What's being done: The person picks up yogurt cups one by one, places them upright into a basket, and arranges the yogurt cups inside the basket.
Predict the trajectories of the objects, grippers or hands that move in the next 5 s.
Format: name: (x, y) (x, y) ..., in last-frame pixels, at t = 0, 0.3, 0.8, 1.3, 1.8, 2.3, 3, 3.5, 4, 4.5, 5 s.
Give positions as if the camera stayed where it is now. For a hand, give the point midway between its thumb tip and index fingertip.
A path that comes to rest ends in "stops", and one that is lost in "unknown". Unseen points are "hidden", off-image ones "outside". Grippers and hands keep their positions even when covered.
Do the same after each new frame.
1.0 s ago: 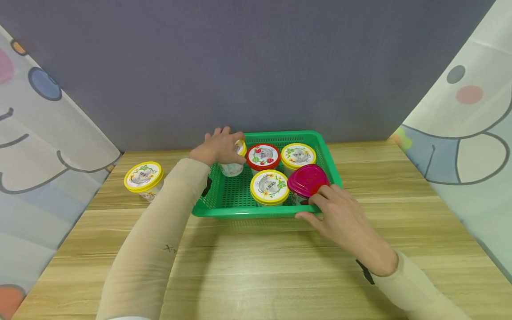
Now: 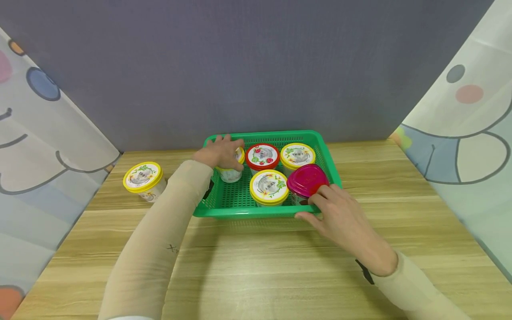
left hand: (241, 158) (242, 159) (243, 160) (243, 159) (244, 158) (243, 153) (240, 138) (224, 135) (210, 139) (193, 143) (178, 151)

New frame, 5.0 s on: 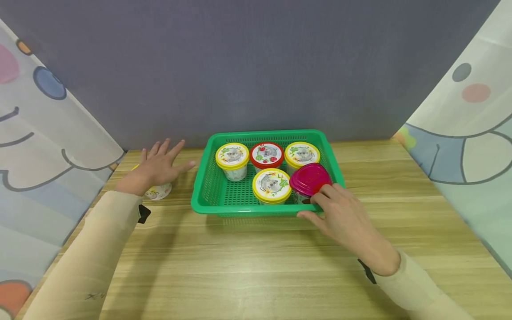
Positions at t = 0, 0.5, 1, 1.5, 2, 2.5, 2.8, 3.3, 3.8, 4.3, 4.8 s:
yogurt cup with yellow lid: (156, 187) (156, 187) (154, 181) (153, 182) (153, 183) (154, 183) (159, 179) (167, 173) (169, 165) (177, 158) (191, 154)
left hand: (184, 150) (169, 154) (160, 165) (159, 169) (160, 168) (162, 168) (166, 164) (175, 160) (176, 152) (186, 144) (201, 142)

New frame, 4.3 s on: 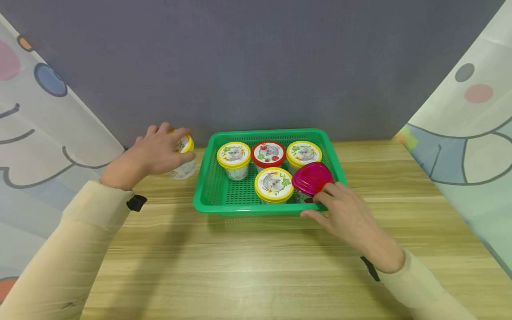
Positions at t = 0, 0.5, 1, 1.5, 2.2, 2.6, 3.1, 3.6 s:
yogurt cup with yellow lid: (180, 156) (195, 153) (213, 155) (230, 165) (234, 179) (235, 184) (236, 187) (237, 189)
left hand: (189, 142) (204, 141) (223, 144) (242, 156) (249, 172) (251, 180) (251, 185) (252, 191)

